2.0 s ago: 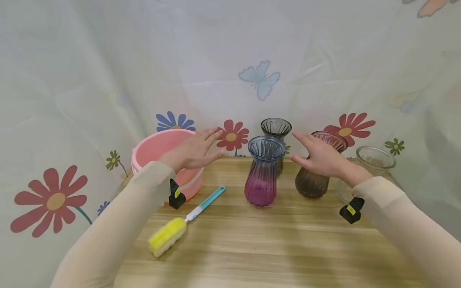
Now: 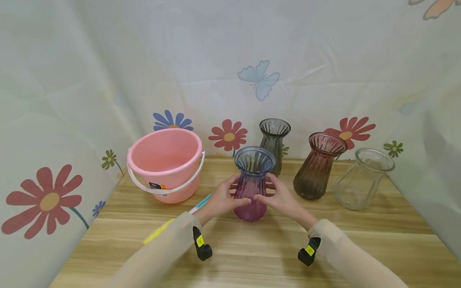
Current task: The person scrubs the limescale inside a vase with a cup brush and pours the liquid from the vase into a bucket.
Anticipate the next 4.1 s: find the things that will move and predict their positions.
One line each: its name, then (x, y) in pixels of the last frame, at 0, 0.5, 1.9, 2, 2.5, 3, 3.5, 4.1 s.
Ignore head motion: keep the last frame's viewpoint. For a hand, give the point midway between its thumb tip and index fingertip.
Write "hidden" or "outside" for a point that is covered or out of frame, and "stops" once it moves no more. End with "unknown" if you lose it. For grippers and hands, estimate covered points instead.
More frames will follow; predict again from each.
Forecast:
blue and purple ribbed glass vase: (252, 186) (248, 196) stops
yellow sponge cup brush with teal handle: (183, 218) (183, 218) (183, 218) (183, 218) (222, 179) (193, 198) (207, 181) (202, 145)
left hand: (252, 185) (247, 196) (224, 189) (223, 188) (226, 177) (235, 158) (226, 145) (209, 100)
right hand: (260, 185) (256, 193) (257, 200) stops

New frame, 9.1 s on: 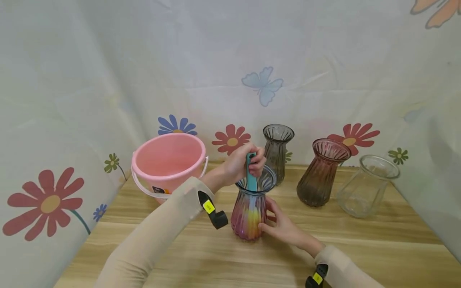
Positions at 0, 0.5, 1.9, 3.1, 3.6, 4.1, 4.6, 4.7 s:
yellow sponge cup brush with teal handle: (252, 198) (252, 173) (254, 199) (254, 188) (253, 199) (253, 181) (250, 172) (252, 184)
left hand: (258, 155) (259, 130) (262, 157) (259, 144) (260, 156) (260, 136) (255, 129) (256, 138)

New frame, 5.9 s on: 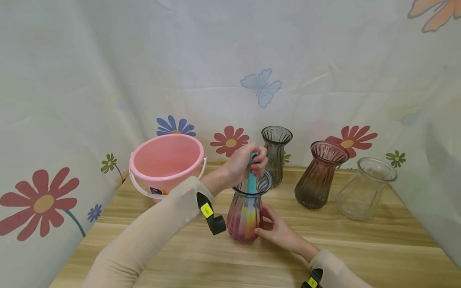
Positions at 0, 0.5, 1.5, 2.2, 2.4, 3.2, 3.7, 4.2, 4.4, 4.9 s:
yellow sponge cup brush with teal handle: (251, 198) (250, 174) (250, 200) (252, 178) (251, 173) (252, 198) (254, 199) (251, 170) (251, 171) (253, 195)
left hand: (260, 156) (258, 131) (258, 160) (261, 136) (258, 129) (259, 158) (262, 159) (259, 127) (256, 128) (259, 154)

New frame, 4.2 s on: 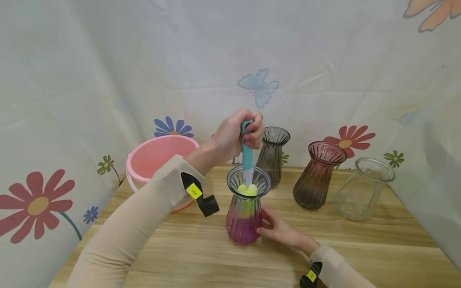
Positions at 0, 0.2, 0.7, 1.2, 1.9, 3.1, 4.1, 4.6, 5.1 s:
yellow sponge cup brush with teal handle: (248, 171) (247, 172) (250, 196) (249, 201) (246, 170) (250, 202) (249, 175) (253, 200) (252, 203)
left hand: (255, 129) (252, 129) (256, 155) (257, 160) (251, 123) (257, 161) (255, 132) (262, 157) (261, 161)

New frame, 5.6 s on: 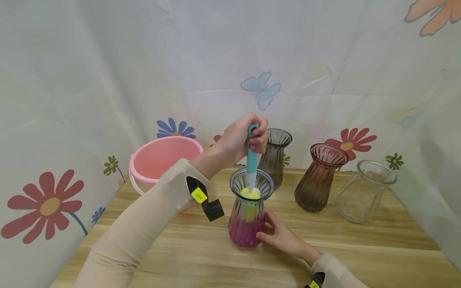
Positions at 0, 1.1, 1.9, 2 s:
yellow sponge cup brush with teal handle: (251, 175) (254, 203) (253, 183) (253, 176)
left hand: (260, 133) (263, 163) (264, 140) (263, 133)

